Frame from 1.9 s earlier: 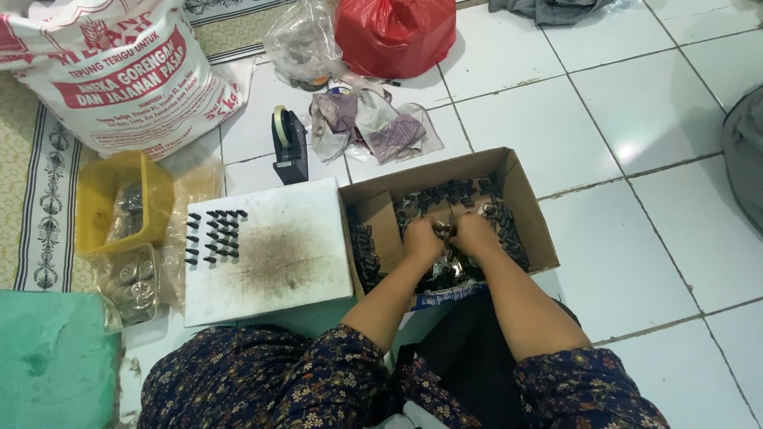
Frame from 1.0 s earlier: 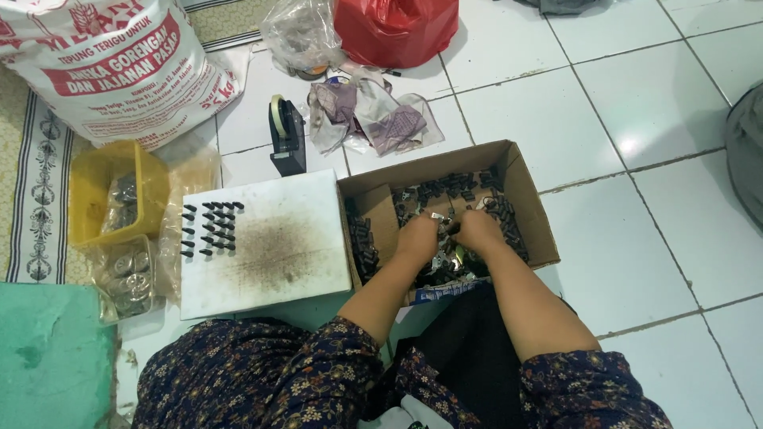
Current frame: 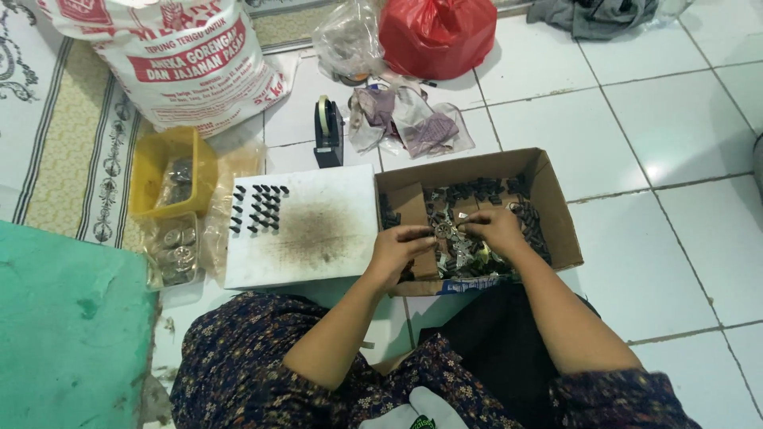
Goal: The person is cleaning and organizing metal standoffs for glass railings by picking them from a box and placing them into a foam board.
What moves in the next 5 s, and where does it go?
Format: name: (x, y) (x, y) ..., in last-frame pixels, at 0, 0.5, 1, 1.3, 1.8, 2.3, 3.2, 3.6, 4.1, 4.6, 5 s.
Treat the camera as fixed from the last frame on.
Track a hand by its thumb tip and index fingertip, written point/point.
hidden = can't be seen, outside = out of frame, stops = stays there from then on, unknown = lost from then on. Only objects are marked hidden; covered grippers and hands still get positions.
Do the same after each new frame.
small black metal standoff: (434, 236) (401, 250) (384, 257) (384, 261) (379, 255) (355, 252) (288, 194) stops
left hand: (436, 242)/(430, 228) (402, 256)/(401, 243) (388, 258)/(387, 247) (388, 260)/(387, 251) (385, 258)/(384, 248) (361, 250)/(360, 242) (296, 228)/(290, 219) (297, 228)/(293, 221) (342, 228)/(339, 215) (451, 249)/(459, 247) (455, 253)/(452, 259)
right hand: (466, 227)/(467, 220) (411, 249)/(410, 243) (397, 256)/(396, 246) (395, 262)/(395, 253) (388, 255)/(388, 247) (358, 251)/(360, 244) (301, 200)/(297, 192) (297, 200)/(296, 193) (418, 199)/(418, 189) (496, 249)/(497, 242) (481, 253)/(481, 255)

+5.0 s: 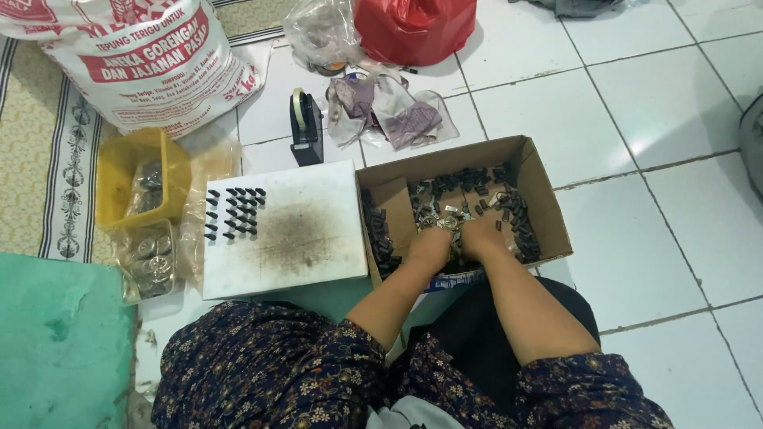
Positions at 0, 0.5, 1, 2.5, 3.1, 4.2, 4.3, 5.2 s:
small black metal standoff: hidden hidden hidden hidden hidden (409, 238) (410, 238) (368, 255)
left hand: (442, 246)/(440, 252) (446, 230)/(444, 215) (449, 221)/(444, 205) (436, 219)/(437, 214) (443, 216)/(442, 216) (415, 242)/(407, 223) (414, 245)/(407, 225) (373, 264)/(367, 245)
right hand: (468, 245)/(468, 247) (461, 224)/(461, 214) (459, 224)/(459, 203) (446, 214)/(447, 203) (446, 222)/(447, 208) (449, 241)/(449, 228) (448, 234)/(452, 224) (402, 243)/(402, 228)

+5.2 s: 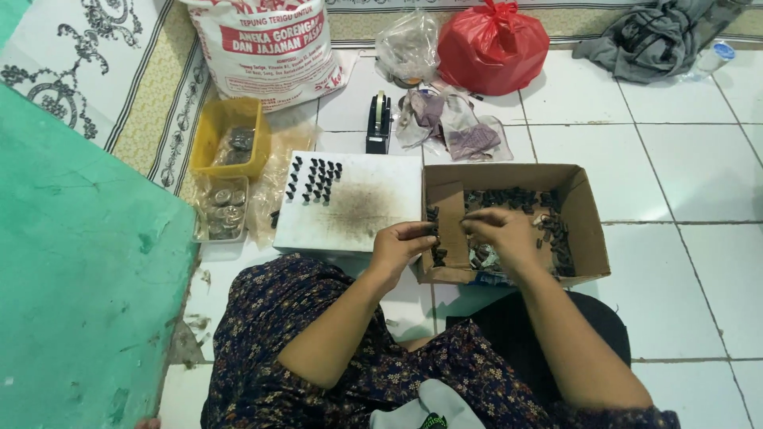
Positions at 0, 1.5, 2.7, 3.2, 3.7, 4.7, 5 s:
small black metal standoff: (433, 232) (417, 242) (394, 218) (360, 208) (347, 204) (339, 181) (337, 183)
left hand: (437, 240)/(431, 225) (415, 247)/(415, 237) (391, 222)/(388, 208) (360, 213)/(357, 206) (347, 209)/(346, 204) stops
right hand: (467, 226)/(467, 214) (419, 245)/(423, 240) (397, 219)/(398, 214) (363, 205)/(366, 205) (352, 213)/(355, 206) (345, 185)/(344, 178) (352, 187)/(350, 180)

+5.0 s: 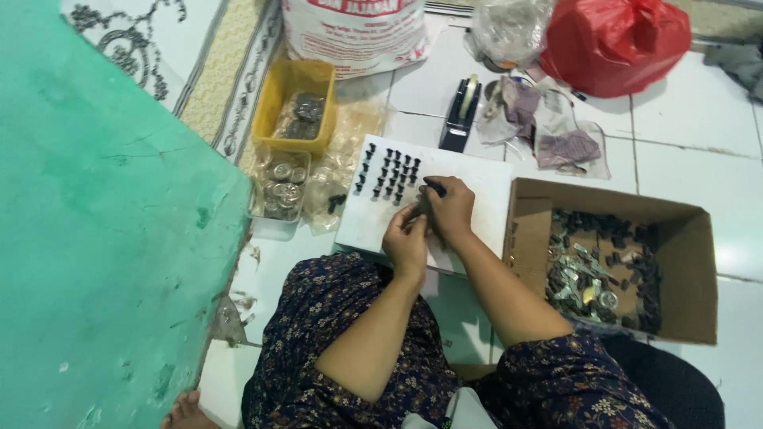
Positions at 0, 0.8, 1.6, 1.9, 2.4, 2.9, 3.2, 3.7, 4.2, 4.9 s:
small black metal standoff: hidden hidden hidden hidden (571, 251) (563, 254) (528, 266) (518, 268) (510, 267) (513, 264)
left hand: (426, 219)/(419, 206) (561, 280)/(563, 280) (577, 260)/(574, 252) (575, 249)/(561, 243) (571, 253)/(562, 243) (565, 259)/(554, 247) (526, 272)/(519, 258) (509, 271)/(506, 260) (500, 267)/(499, 258) (504, 265)/(503, 257)
right hand: (427, 188)/(427, 179) (601, 288)/(597, 277) (574, 270)/(577, 258) (577, 274)/(575, 261) (565, 277)/(565, 273) (571, 268)/(573, 260) (577, 258)/(578, 250) (531, 272)/(533, 263) (523, 271)/(522, 260) (522, 269)/(519, 260)

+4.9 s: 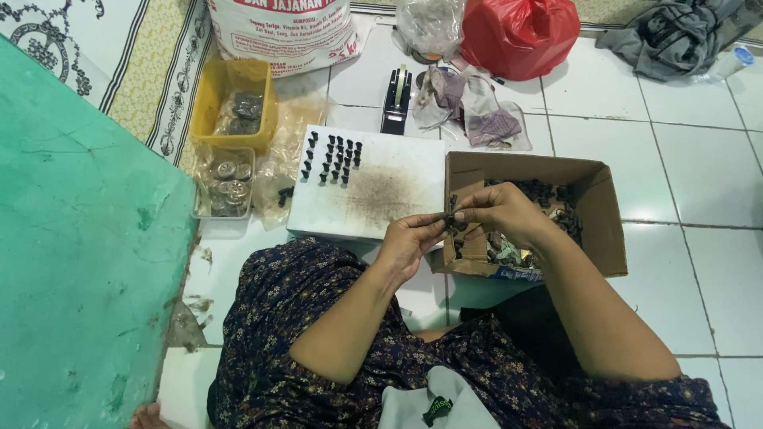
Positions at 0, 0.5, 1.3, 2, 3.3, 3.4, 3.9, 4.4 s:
small black metal standoff: (449, 218) (447, 220) (441, 223) (377, 184) (356, 174) stops
left hand: (444, 222)/(443, 217) (442, 221)/(441, 216) (440, 223)/(437, 218) (366, 189)/(365, 185) (447, 210)/(446, 201) (484, 227)/(483, 218) (493, 241)/(493, 243) (512, 220)/(514, 211)
right hand: (456, 218)/(453, 212) (452, 220)/(452, 216) (443, 222)/(443, 217) (377, 188)/(380, 178) (513, 205)/(518, 192) (532, 215)/(539, 206) (501, 248)/(499, 246) (517, 226)/(516, 220)

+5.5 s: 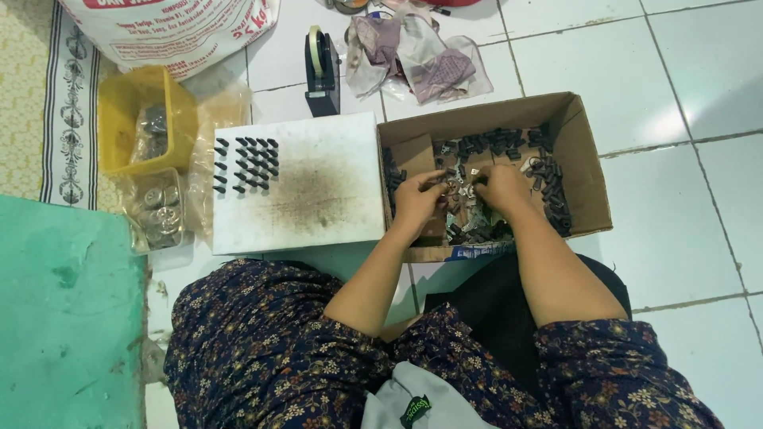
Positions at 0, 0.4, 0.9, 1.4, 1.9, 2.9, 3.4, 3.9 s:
small black metal standoff: hidden hidden hidden (446, 182) (433, 189) (361, 216) (362, 217) (363, 222)
left hand: (448, 185)/(447, 172) (441, 184)/(439, 174) (440, 189)/(439, 178) (443, 188)/(443, 177) (435, 198)/(427, 179) (360, 220)/(360, 208) (360, 219)/(361, 211) (363, 223)/(364, 215)
right hand: (480, 187)/(481, 178) (460, 200)/(461, 192) (469, 202)/(472, 196) (469, 213)/(473, 210) (466, 197)/(473, 192) (366, 220)/(364, 203) (365, 223)/(360, 208) (359, 224)/(362, 212)

